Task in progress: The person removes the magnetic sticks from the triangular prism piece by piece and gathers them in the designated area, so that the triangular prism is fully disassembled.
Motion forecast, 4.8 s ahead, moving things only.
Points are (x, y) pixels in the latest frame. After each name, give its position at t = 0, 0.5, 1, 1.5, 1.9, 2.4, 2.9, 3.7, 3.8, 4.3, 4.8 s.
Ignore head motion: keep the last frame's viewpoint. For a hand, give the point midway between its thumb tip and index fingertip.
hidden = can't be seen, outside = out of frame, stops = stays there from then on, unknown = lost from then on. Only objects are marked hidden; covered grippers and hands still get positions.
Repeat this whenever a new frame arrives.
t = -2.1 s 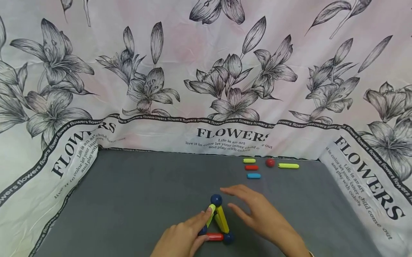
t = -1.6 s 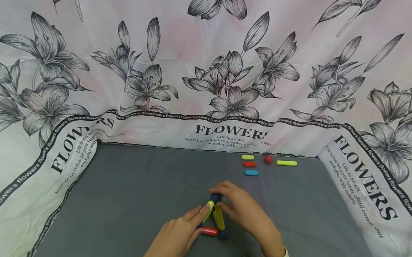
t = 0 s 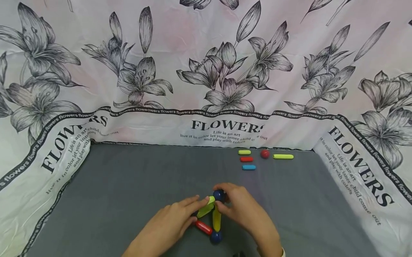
dark blue magnetic ball: (219, 195) (219, 197) (221, 197) (224, 195) (237, 187) (263, 174) (271, 170) (269, 166) stops
left hand: (207, 210) (207, 210) (209, 211) (208, 211) (209, 210) (208, 210) (208, 210) (199, 203) (197, 204) stops
right hand: (217, 197) (218, 199) (220, 198) (223, 196) (236, 187) (261, 172) (270, 169) (269, 164) (269, 164) (269, 163) (272, 164)

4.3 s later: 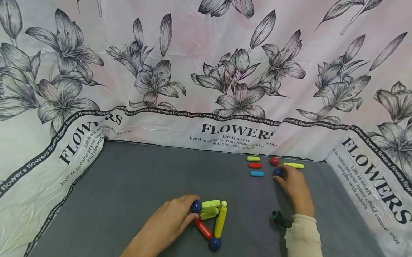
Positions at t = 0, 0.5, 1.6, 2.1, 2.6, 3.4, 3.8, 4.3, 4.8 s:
short lime-green magnetic stick: (210, 204) (210, 203) (210, 203) (210, 203) (207, 204) (207, 204) (209, 201) (236, 183) (250, 184)
right hand: (278, 171) (282, 172) (225, 190) (208, 204) (206, 207) (206, 205) (209, 202) (234, 184) (251, 185)

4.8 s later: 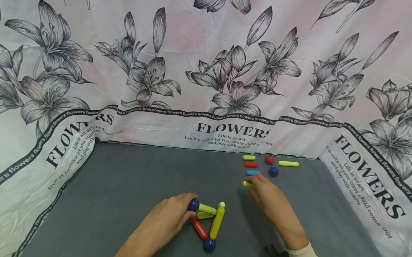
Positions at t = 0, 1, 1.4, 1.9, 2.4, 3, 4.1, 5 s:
short lime-green magnetic stick: (247, 183) (253, 183) stops
long yellow magnetic stick: (218, 223) (218, 223) (218, 223) (218, 223) (218, 223) (219, 211) (218, 215) (242, 208)
right hand: (248, 185) (255, 183) (255, 183) (253, 183) (232, 204) (211, 242) (210, 247) (218, 227)

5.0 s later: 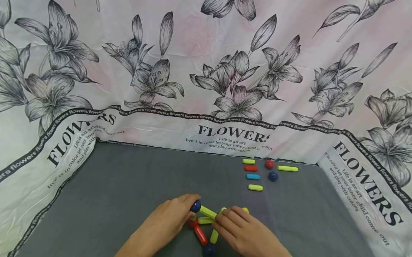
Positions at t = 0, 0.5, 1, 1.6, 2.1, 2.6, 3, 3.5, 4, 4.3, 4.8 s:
long yellow magnetic stick: (245, 211) hidden hidden (291, 182) (288, 181) (284, 179) (285, 178) (295, 180) stops
right hand: (218, 230) (252, 218) (283, 197) (294, 183) (290, 180) (286, 178) (286, 178) (268, 185) (231, 219) (226, 225) (226, 217)

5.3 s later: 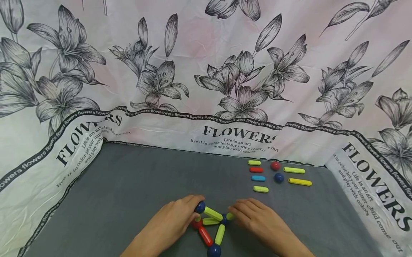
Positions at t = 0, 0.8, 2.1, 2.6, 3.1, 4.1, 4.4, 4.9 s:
short lime-green magnetic stick: (230, 216) hidden (244, 213) (258, 204) (258, 201) (262, 201) stops
dark blue magnetic ball: (200, 207) (200, 208) (200, 207) (200, 207) (200, 208) (203, 207) (205, 206) (212, 206)
left hand: (206, 208) (206, 210) (205, 208) (206, 209) (208, 210) (207, 217) (209, 216) (213, 224)
right hand: (236, 217) (231, 222) (245, 214) (258, 205) (258, 202) (243, 208) (233, 225) (232, 239)

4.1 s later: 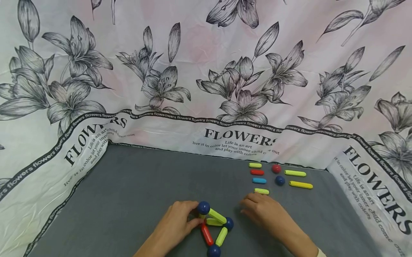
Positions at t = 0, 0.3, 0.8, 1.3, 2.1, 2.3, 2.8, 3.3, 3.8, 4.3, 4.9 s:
dark blue magnetic ball: (204, 208) (206, 206) (213, 207) (220, 210) (216, 214) (215, 215) (215, 216) (216, 215) (217, 215) (219, 216) (247, 201)
magnetic stick-and-ball prism frame: (214, 231) (215, 231) (215, 235) (219, 240) stops
left hand: (208, 217) (209, 216) (214, 225) (219, 226) stops
right hand: (243, 209) (234, 226) (232, 240) (218, 208) (221, 214) (219, 215) (218, 215) (214, 217) (215, 219) (216, 220) (243, 200)

